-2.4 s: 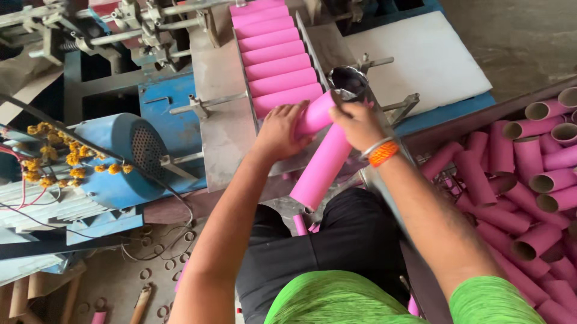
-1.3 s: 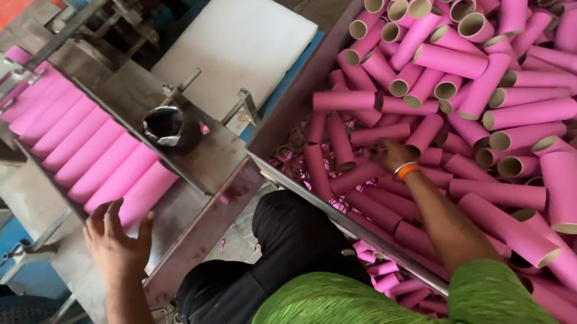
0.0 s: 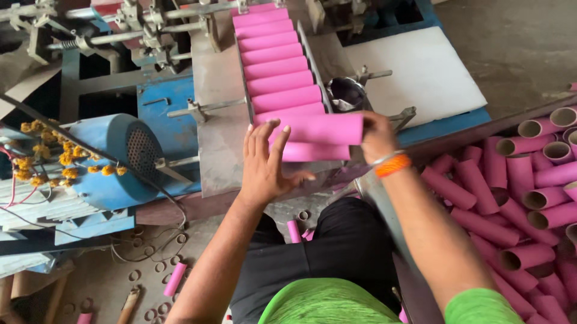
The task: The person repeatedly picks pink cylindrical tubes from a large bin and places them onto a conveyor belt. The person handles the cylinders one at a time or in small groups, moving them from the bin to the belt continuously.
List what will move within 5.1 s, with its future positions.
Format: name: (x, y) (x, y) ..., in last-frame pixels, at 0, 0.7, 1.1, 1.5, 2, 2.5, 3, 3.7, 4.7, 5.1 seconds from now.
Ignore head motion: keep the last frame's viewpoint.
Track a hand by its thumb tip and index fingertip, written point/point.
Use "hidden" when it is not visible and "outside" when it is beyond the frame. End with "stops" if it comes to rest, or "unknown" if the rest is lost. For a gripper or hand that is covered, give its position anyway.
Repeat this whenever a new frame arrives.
pink cardboard tube: (314, 151) (284, 126) (287, 127) (284, 107) (281, 85) stops
pink cardboard tube: (317, 129) (348, 71) (331, 89) (301, 148) (300, 122) (298, 124) (277, 106) (279, 91) stops
pair of pink tubes: hidden hidden hidden hidden hidden (439, 215) (351, 123) (262, 128) (250, 115) (266, 111)
pair of pink tubes: hidden hidden hidden hidden hidden hidden hidden (459, 227) (462, 240) (501, 195)
left hand: (314, 172)/(289, 121) (284, 155)/(275, 123) (298, 153)/(273, 114) (298, 166)/(298, 135) (288, 141)/(274, 113) (289, 139)/(269, 115) (293, 147)/(272, 106) (276, 148)/(264, 116) (265, 136)/(251, 113) (274, 148)/(260, 121)
right hand: (354, 122)/(350, 117) (359, 37)/(355, 34) (365, 60)/(355, 62) (454, 148)/(451, 142) (413, 189)/(411, 178) (467, 198)/(458, 193) (389, 112)/(400, 101) (474, 250)/(490, 241) (515, 245)/(527, 249) (539, 195)/(554, 185)

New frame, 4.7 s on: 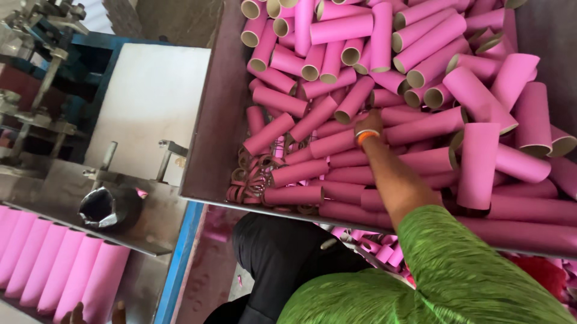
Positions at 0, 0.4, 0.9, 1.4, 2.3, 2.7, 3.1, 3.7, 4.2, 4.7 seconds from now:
pair of pink tubes: (93, 281) (90, 272) (83, 273) (51, 251) (51, 251) (51, 251) (51, 251) (51, 251) (51, 251) hidden
pair of pink tubes: (338, 147) (289, 128) (130, 218) (136, 249) (115, 265) (95, 257) (94, 257) (92, 266) (44, 258) (44, 258)
pair of pink tubes: hidden hidden hidden hidden (252, 155) (246, 158) (257, 143) (178, 176) (115, 263) (101, 267)
left hand: (113, 290)/(71, 299) (119, 302)/(75, 306) (103, 312)/(49, 308) (148, 282)/(89, 272) (127, 285)/(70, 284) (120, 283)/(68, 284) (117, 284)/(67, 289) (95, 304)/(44, 307) (145, 287)/(78, 271) (130, 288)/(71, 271)
right hand: (361, 114)/(369, 107) (301, 105)/(295, 93) (118, 198)/(102, 186) (125, 231)/(122, 226) (266, 151)/(265, 149) (270, 167)/(255, 151) (257, 140)/(255, 137) (183, 135)/(183, 127) (113, 236)/(119, 229) (294, 117)/(294, 112)

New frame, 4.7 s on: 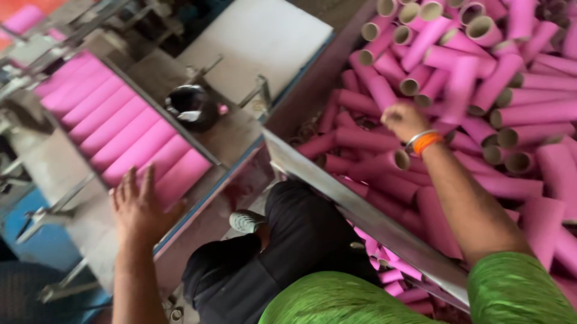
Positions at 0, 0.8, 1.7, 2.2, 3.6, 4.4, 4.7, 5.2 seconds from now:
pair of pink tubes: (170, 171) (155, 159) (157, 161) (146, 157) (135, 129) stops
pair of pink tubes: hidden (363, 174) (338, 146) (286, 116) (171, 161) (164, 153) (166, 158) (134, 142)
pair of pink tubes: hidden hidden hidden hidden (326, 157) (372, 144) (358, 94) (197, 166)
left hand: (185, 201)/(149, 162) (170, 185)/(136, 162) (176, 192)/(134, 176) (165, 194)/(133, 176) (186, 186)/(155, 161) (188, 190)/(157, 168) (181, 187)/(148, 172) (207, 197)/(154, 160)
right hand: (379, 120)/(380, 116) (377, 162)/(392, 145) (341, 145)/(337, 145) (313, 94)/(309, 73) (348, 151)/(345, 131) (405, 132)/(391, 127) (391, 80)/(388, 70) (216, 148)/(194, 140)

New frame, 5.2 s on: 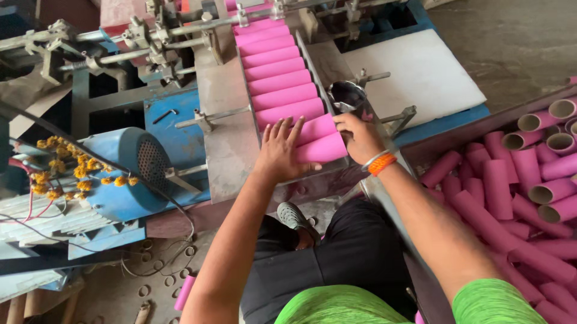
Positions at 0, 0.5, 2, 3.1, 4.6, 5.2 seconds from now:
pair of pink tubes: (316, 140) (294, 134) (295, 118) (288, 86) stops
pair of pink tubes: hidden hidden (483, 130) (309, 136) (303, 111) (297, 117)
pair of pink tubes: hidden hidden hidden hidden (425, 182) (385, 145)
left hand: (319, 169)/(299, 117) (298, 164)/(289, 122) (310, 145)/(289, 115) (306, 164)/(295, 129) (308, 143)/(292, 114) (300, 137)/(284, 112)
right hand: (346, 135)/(335, 119) (513, 226)/(520, 219) (540, 130)/(558, 111) (348, 126)/(352, 118) (431, 189)/(426, 185) (432, 136)/(423, 126)

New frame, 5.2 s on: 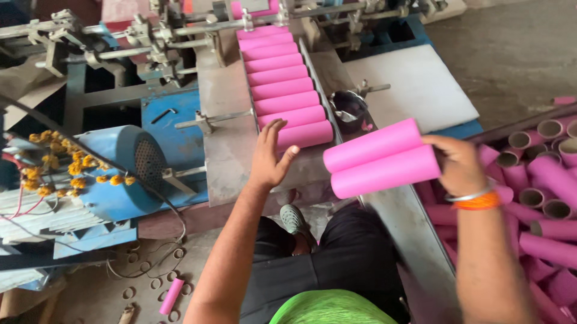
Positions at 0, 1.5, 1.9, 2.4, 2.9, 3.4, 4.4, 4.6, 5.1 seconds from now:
pair of pink tubes: (296, 127) (298, 92) (298, 92) (298, 92) (298, 92) (298, 92) hidden hidden hidden
pair of pink tubes: (381, 159) (318, 138) (318, 128) (315, 124) (316, 124) (316, 109) (313, 82) stops
pair of pink tubes: hidden (430, 185) (444, 188) (452, 188) (452, 189) (392, 153) (293, 122) (292, 119) (293, 107)
pair of pink tubes: hidden hidden hidden hidden hidden hidden (435, 189) (434, 190) (422, 191)
left hand: (299, 148)/(284, 121) (301, 158)/(293, 127) (302, 155)/(295, 128) (303, 157)/(294, 132) (305, 153)/(295, 131) (326, 168)/(311, 127) (301, 152)/(295, 123) stops
right hand: (428, 153)/(419, 143) (441, 202)/(438, 197) (472, 205)/(461, 198) (480, 215)/(474, 206) (496, 206)/(491, 197) (442, 152)/(437, 139) (448, 216)/(446, 201) (436, 215)/(439, 199) (431, 178)/(428, 168)

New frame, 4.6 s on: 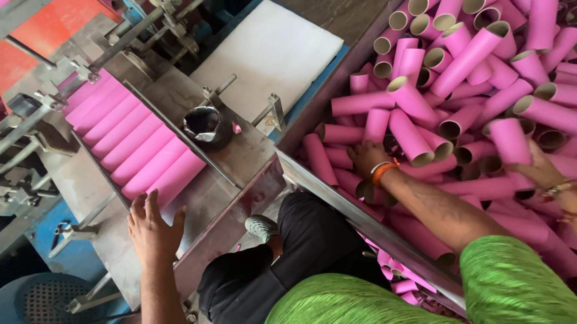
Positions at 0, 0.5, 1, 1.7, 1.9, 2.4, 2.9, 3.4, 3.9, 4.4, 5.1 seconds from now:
pair of pink tubes: (166, 175) (155, 166) (158, 167) (137, 150) (137, 150) (137, 150) (137, 150) (137, 150) hidden hidden hidden
pair of pink tubes: (341, 146) (337, 148) (359, 115) (196, 182) (189, 180) (171, 177) (169, 171) (141, 175) (146, 154) stops
pair of pink tubes: hidden hidden hidden hidden hidden (337, 147) (343, 153) (307, 107) (192, 187) (182, 184) (178, 171)
pair of pink tubes: hidden hidden hidden hidden hidden hidden hidden hidden hidden (327, 159) (391, 121)
left hand: (182, 209)/(153, 191) (181, 210)/(154, 193) (183, 209)/(153, 195) (202, 208)/(175, 189) (192, 208)/(168, 190) (187, 201)/(159, 187) (186, 199)/(159, 185) (165, 206)/(139, 196) (204, 215)/(174, 191) (194, 211)/(163, 189) (193, 203)/(163, 186)
right hand: (354, 167)/(350, 150) (335, 134)/(329, 126) (376, 101)/(368, 96) (265, 141)/(255, 135) (361, 127)/(362, 117) (349, 154)/(367, 134) (360, 155)/(368, 145) (337, 99)/(343, 86) (233, 151)/(227, 142) (354, 164)/(344, 145) (418, 100)/(415, 102)

